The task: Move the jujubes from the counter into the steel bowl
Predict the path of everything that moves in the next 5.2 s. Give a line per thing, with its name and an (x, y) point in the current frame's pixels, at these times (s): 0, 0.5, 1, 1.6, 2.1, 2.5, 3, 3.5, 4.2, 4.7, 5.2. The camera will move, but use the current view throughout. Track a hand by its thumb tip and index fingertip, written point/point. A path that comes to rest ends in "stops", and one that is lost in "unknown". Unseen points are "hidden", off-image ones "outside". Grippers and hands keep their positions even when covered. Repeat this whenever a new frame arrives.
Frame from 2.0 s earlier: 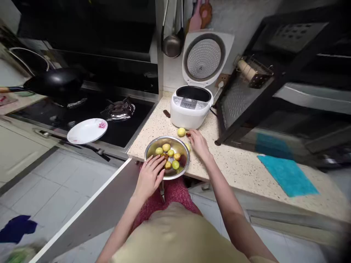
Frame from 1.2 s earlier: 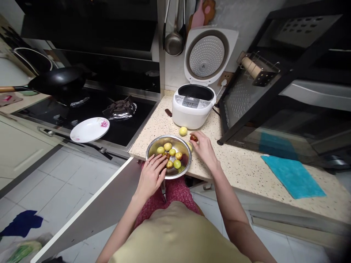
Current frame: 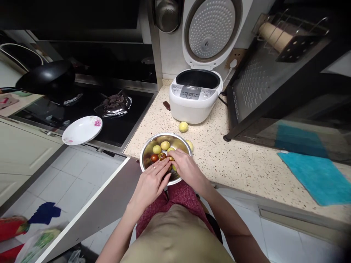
large yellow-green jujube: (183, 126) (183, 126) (185, 127) (178, 127) (173, 127) (166, 126) (162, 160) (164, 160) (163, 159) (164, 164) (163, 164)
large pale yellow jujube: (190, 145) (190, 145) (190, 145) (190, 145) (191, 147) (194, 149) (196, 150) (184, 148) (167, 147) (165, 151) (165, 151)
left hand: (170, 174)/(174, 163) (167, 163)/(174, 149) (183, 129)/(187, 127) (173, 130)/(181, 126) (171, 130)/(178, 128) (167, 133)/(171, 126) (162, 167)/(165, 156) (163, 168)/(168, 155) (160, 168)/(164, 161) (163, 171)/(164, 154) (162, 168)/(162, 149)
right hand: (176, 159)/(167, 160) (181, 161)/(175, 160) (187, 171)/(179, 170) (195, 154)/(191, 142) (191, 152)/(188, 143) (193, 154)/(192, 142) (194, 155)/(192, 144) (184, 153)/(183, 142) (173, 154)/(161, 141) (177, 155)/(165, 141) (184, 161)/(175, 152)

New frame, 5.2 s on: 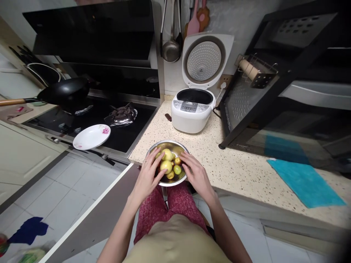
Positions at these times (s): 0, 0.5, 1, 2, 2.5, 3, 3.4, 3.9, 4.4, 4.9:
steel bowl: (168, 163) (170, 163) (186, 156) (203, 145) (206, 141) (214, 142) (217, 144) (221, 148) (230, 153) (210, 162)
large yellow-green jujube: (166, 167) (166, 167) (180, 160) (185, 153) (187, 153) (188, 154) stops
large pale yellow jujube: (167, 155) (167, 155) (182, 150) (195, 144) (192, 143) (194, 142) (194, 142) (192, 137) stops
round green jujube: (177, 169) (177, 169) (193, 164) (207, 155) (206, 155) (202, 155) stops
left hand: (166, 170)/(166, 153) (167, 166)/(167, 150) (187, 162)/(181, 142) (196, 155)/(188, 136) (200, 160)/(190, 137) (200, 160)/(191, 137) (199, 160)/(191, 137) (198, 161)/(191, 138) (198, 162)/(190, 138) (162, 163)/(166, 150)
right hand: (185, 164)/(177, 156) (188, 163)/(190, 167) (201, 156)/(207, 166) (216, 138)/(220, 145) (218, 135)/(221, 142) (221, 133)/(225, 140) (224, 135)/(227, 141) (229, 140)/(234, 145) (244, 148)/(249, 156) (234, 162)/(244, 180)

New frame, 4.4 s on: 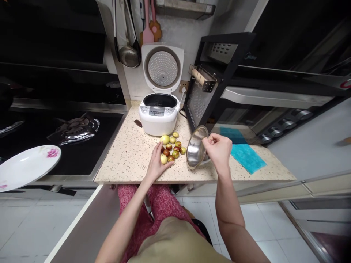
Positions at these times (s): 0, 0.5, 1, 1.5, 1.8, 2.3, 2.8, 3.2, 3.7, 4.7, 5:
steel bowl: (197, 148) (182, 160) (133, 175) (137, 173) (139, 172) stops
yellow jujube with brown patches: (183, 150) (183, 151) (184, 151) (184, 151) (186, 151) (180, 153) (146, 170) (148, 172) stops
round green jujube: (175, 154) (175, 154) (175, 154) (175, 154) (175, 154) (175, 154) (175, 154) (175, 154) (175, 154) (180, 157) (155, 160)
left hand: (173, 162)/(163, 141) (137, 174)/(139, 158) (105, 177)/(102, 168) (115, 175)/(110, 167) (118, 175)/(113, 168) (124, 177)/(113, 167) (134, 180)/(135, 169) (138, 184)/(140, 171) stops
right hand: (206, 142)/(210, 147) (200, 155)/(209, 168) (154, 165)/(159, 172) (171, 157)/(173, 166) (185, 150)/(184, 147) (178, 155)/(176, 150) (147, 174)/(142, 171) (150, 173)/(145, 173) (163, 161)/(159, 162) (178, 158)/(178, 154) (156, 163)/(152, 160)

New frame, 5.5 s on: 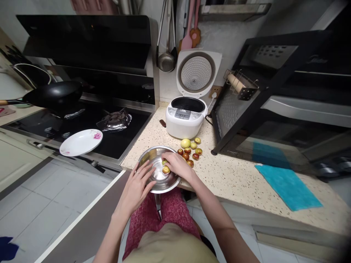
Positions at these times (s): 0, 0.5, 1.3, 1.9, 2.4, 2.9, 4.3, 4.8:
yellow-green jujube with brown spot: (197, 140) (197, 140) (180, 146) (163, 152) (158, 163) stops
mottled brown-yellow jujube: (190, 163) (190, 163) (190, 163) (190, 163) (190, 163) hidden (157, 175) (160, 173)
left hand: (155, 180)/(157, 168) (158, 165)/(162, 154) (201, 144)/(202, 142) (165, 155)/(169, 152) (160, 165)/(163, 160) (193, 163)/(192, 168) (158, 177)/(162, 172) (161, 175)/(164, 169)
right hand: (167, 162)/(163, 164) (186, 163)/(182, 163) (195, 172)/(191, 174) (194, 173)/(190, 176) (192, 175)/(188, 176) (197, 175)/(193, 176) (195, 174)/(192, 176) (196, 171)/(192, 168)

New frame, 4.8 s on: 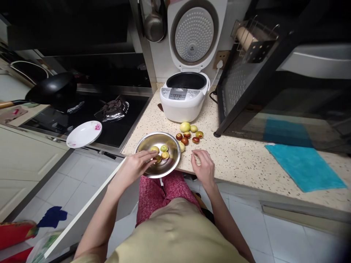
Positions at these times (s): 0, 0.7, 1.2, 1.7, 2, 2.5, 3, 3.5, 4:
mottled brown-yellow jujube: (157, 159) (150, 159) stops
small red jujube: (196, 140) (193, 146) (182, 142) (169, 149) stops
olive-brown jujube: (199, 134) (199, 134) (199, 134) (199, 134) (199, 134) (198, 135) (197, 138) (176, 145) (161, 163)
left hand: (156, 161)/(159, 155) (145, 166)/(149, 157) (144, 166)/(148, 157) (142, 167)/(146, 159) (143, 167)/(147, 159) (144, 166)/(148, 159) (146, 164)/(150, 156) stops
right hand: (195, 155)/(191, 152) (191, 149)/(191, 144) (181, 146)/(177, 139) (172, 153)/(164, 149) (172, 152)/(165, 153) (200, 141)/(196, 131) (197, 142)/(193, 135) (175, 149)/(172, 143) (162, 165)/(157, 164)

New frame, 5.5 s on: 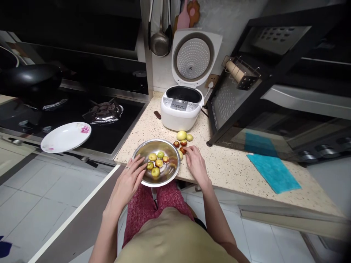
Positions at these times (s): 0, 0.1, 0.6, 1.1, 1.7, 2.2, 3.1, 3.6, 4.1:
round red-brown jujube: (183, 150) (185, 150) (186, 151) (174, 159) (164, 167) stops
red and yellow jujube: (184, 143) (184, 143) (184, 143) (184, 143) (184, 143) (184, 143) (185, 145) (177, 152) (168, 160)
right hand: (188, 154)/(181, 149) (188, 154)/(183, 150) (186, 155)/(185, 149) (174, 162)/(171, 156) (165, 172)/(159, 165) (186, 147)/(180, 144) (185, 149)/(183, 144) (177, 157)/(174, 151) (172, 162)/(162, 159)

